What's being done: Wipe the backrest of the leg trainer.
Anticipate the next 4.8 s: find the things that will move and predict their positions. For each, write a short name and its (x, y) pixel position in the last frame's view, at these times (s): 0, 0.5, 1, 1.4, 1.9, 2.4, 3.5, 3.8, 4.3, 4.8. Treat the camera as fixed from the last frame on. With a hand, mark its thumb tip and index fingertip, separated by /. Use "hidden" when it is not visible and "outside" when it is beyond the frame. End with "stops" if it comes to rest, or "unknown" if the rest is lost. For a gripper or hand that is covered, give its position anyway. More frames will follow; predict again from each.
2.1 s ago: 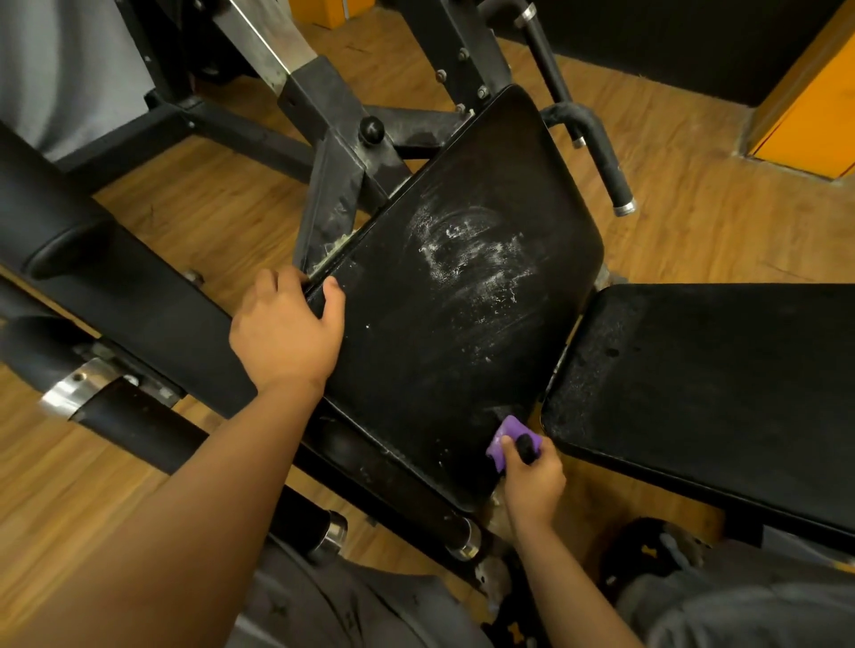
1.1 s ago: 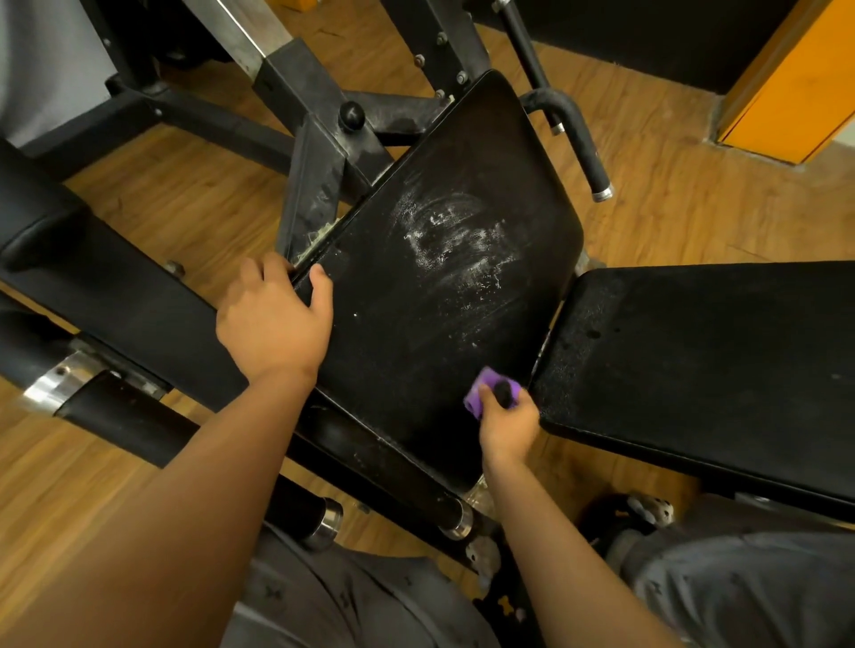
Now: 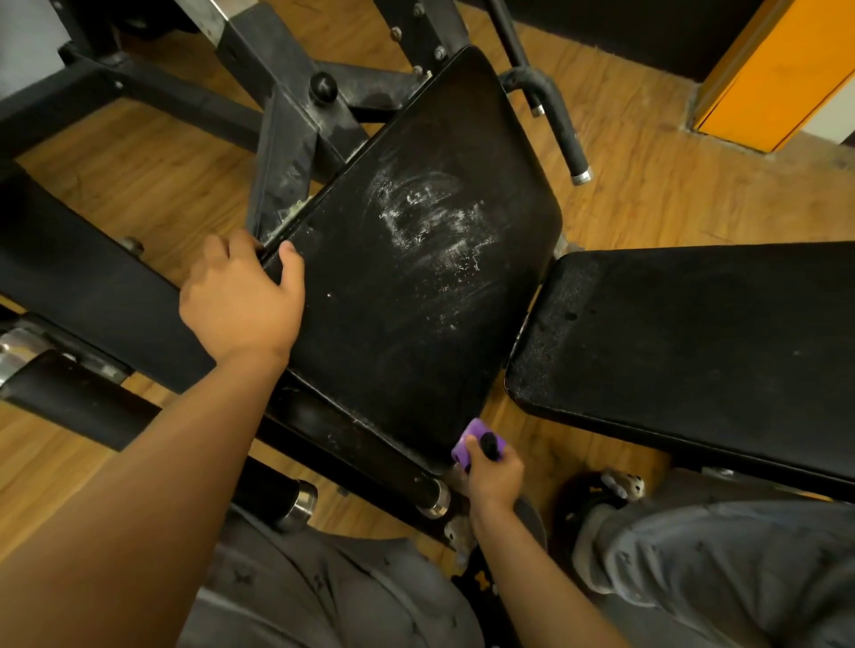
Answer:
purple cleaning cloth with black grip: (477, 445) (461, 321) (464, 261) (508, 253) (438, 265) (405, 244) (364, 207) (447, 155) (430, 166) (410, 222)
left hand: (279, 239)/(243, 250) (278, 239)/(243, 252) (279, 241)/(251, 256) (275, 241)/(251, 254) (275, 242)/(253, 254) (279, 241)/(260, 256) stops
right hand: (470, 441)/(475, 437) (454, 319)/(463, 312) (453, 261)/(459, 256) (498, 251)/(505, 249) (427, 270)/(432, 256) (393, 248)/(395, 232) (357, 210)/(356, 190) (435, 152)/(440, 146) (433, 152)/(419, 162) (409, 206)/(376, 209)

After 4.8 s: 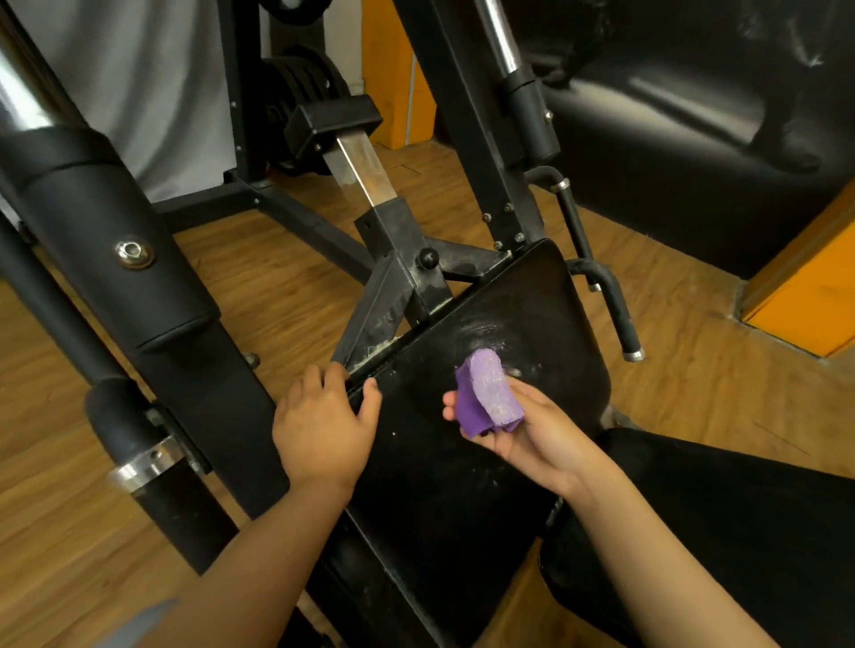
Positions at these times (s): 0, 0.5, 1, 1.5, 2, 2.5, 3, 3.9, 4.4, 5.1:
purple cleaning cloth with black grip: (486, 394) (542, 511) (558, 562) (536, 563) (534, 535) (579, 499) (519, 431) (473, 338) (444, 390) (470, 403)
left hand: (364, 377)/(343, 386) (542, 555)/(534, 476) (511, 566)/(471, 553) (509, 589)/(486, 523) (511, 520)/(493, 508) (572, 534)/(596, 502) (387, 371)/(378, 352) (385, 361)/(363, 375) stops
right hand: (489, 382)/(458, 375) (537, 480)/(492, 463) (628, 514)/(603, 500) (582, 562)/(575, 512) (556, 524)/(581, 502) (580, 505)/(582, 479) (521, 423)/(521, 415) (472, 332)/(475, 319) (437, 392)/(438, 375) (464, 407)/(461, 390)

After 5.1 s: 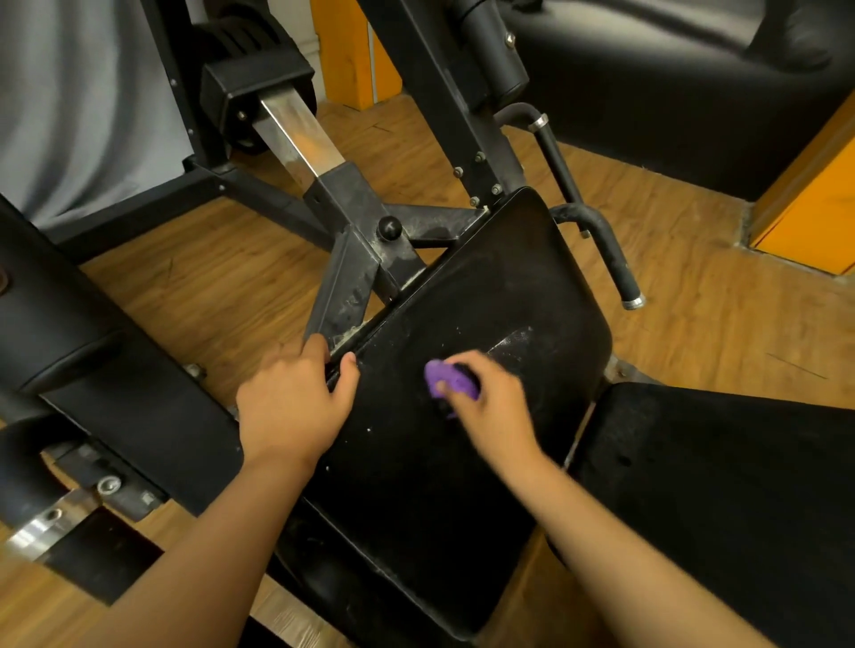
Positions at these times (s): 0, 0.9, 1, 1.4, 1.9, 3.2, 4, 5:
purple cleaning cloth with black grip: (452, 383) (435, 428) (434, 435) (563, 379) (471, 452) (561, 416) (522, 390) (437, 362)
right hand: (446, 389)/(441, 371) (433, 435)/(428, 414) (428, 444)/(423, 424) (562, 378)/(561, 369) (466, 457)/(462, 435) (559, 419)/(559, 406) (517, 390)/(519, 376) (434, 365)/(429, 344)

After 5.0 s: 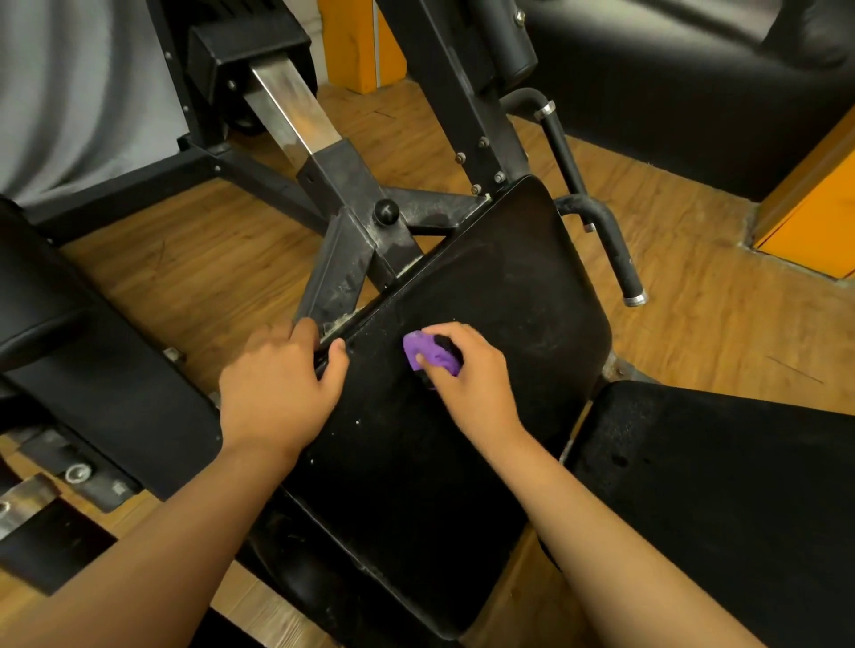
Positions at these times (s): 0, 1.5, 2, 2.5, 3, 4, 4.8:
purple cleaning cloth with black grip: (432, 354) (533, 333) (536, 325) (513, 273) (472, 256) (360, 352) (387, 394)
left hand: (337, 342)/(309, 357) (336, 345)/(314, 360) (336, 343)/(316, 362) (337, 343)/(320, 359) (337, 343)/(317, 358) (277, 504)/(255, 475) (265, 507)/(260, 470)
right hand: (428, 356)/(424, 335) (532, 332)/(527, 318) (533, 322)/(528, 308) (513, 272)/(513, 254) (473, 257)/(466, 237) (364, 353)/(355, 323) (388, 401)/(380, 372)

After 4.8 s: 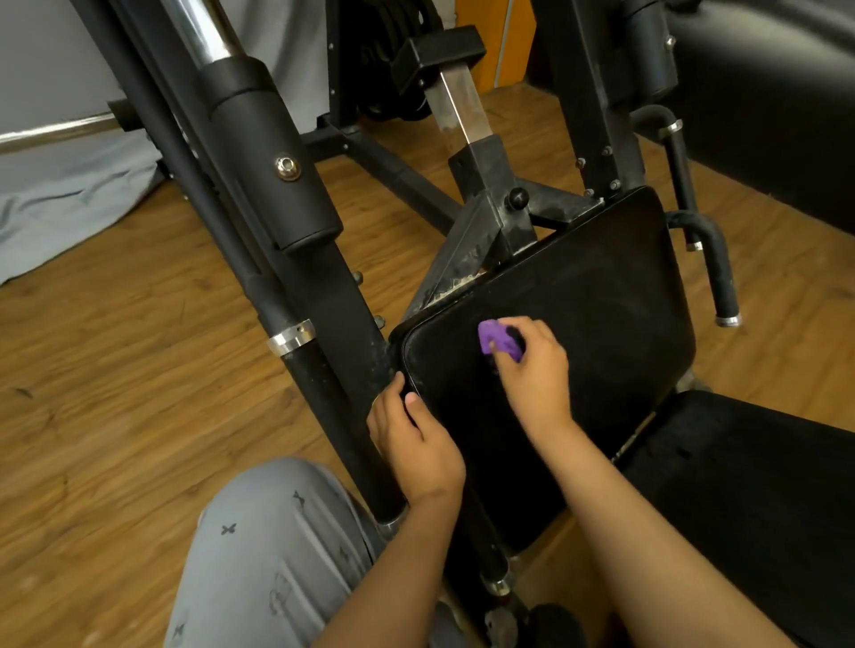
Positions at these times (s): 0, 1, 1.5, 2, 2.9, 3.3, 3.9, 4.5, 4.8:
purple cleaning cloth with black grip: (500, 339) (565, 375) (636, 438) (593, 360) (557, 340) (603, 393) (620, 434) (575, 424) (598, 437)
left hand: (405, 395)/(400, 372) (421, 387)/(402, 373) (463, 336)/(448, 301) (456, 302)/(445, 301) stops
right hand: (500, 345)/(498, 321) (563, 376)/(564, 362) (645, 430)/(651, 427) (601, 350)/(604, 352) (563, 332)/(568, 331) (606, 385)/(610, 383) (622, 428)/(629, 422) (572, 427)/(571, 407) (592, 438)/(594, 423)

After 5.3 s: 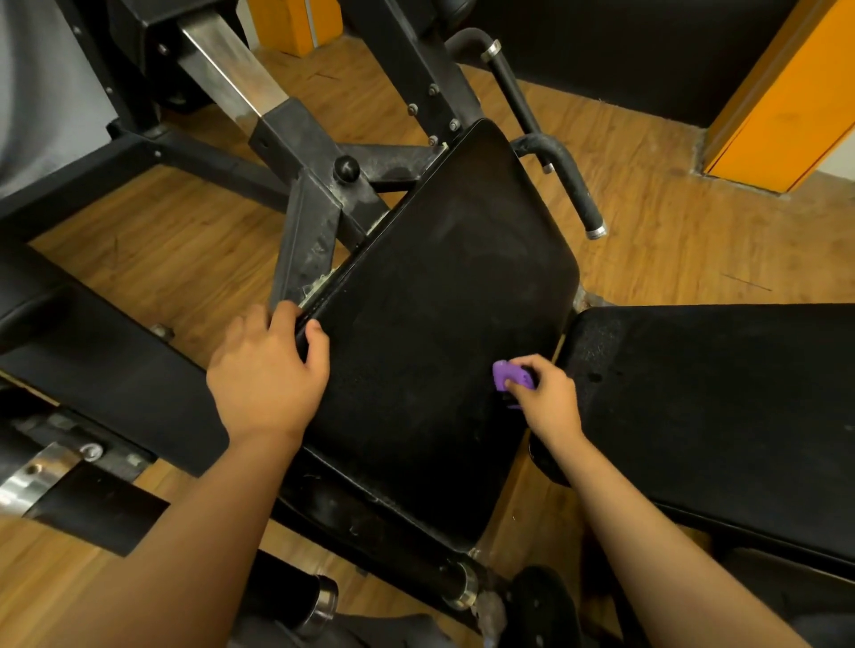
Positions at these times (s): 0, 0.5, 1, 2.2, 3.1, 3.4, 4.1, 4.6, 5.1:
purple cleaning cloth with black grip: (513, 379) (504, 410) (454, 400) (539, 368) (543, 301) (529, 263) (503, 239) (534, 345) (447, 417)
right hand: (510, 377)/(506, 362) (500, 409)/(498, 395) (449, 398)/(447, 380) (537, 357)/(542, 355) (541, 290)/(547, 288) (528, 251)/(535, 248) (500, 227)/(503, 218) (532, 338)/(533, 326) (444, 416)/(443, 396)

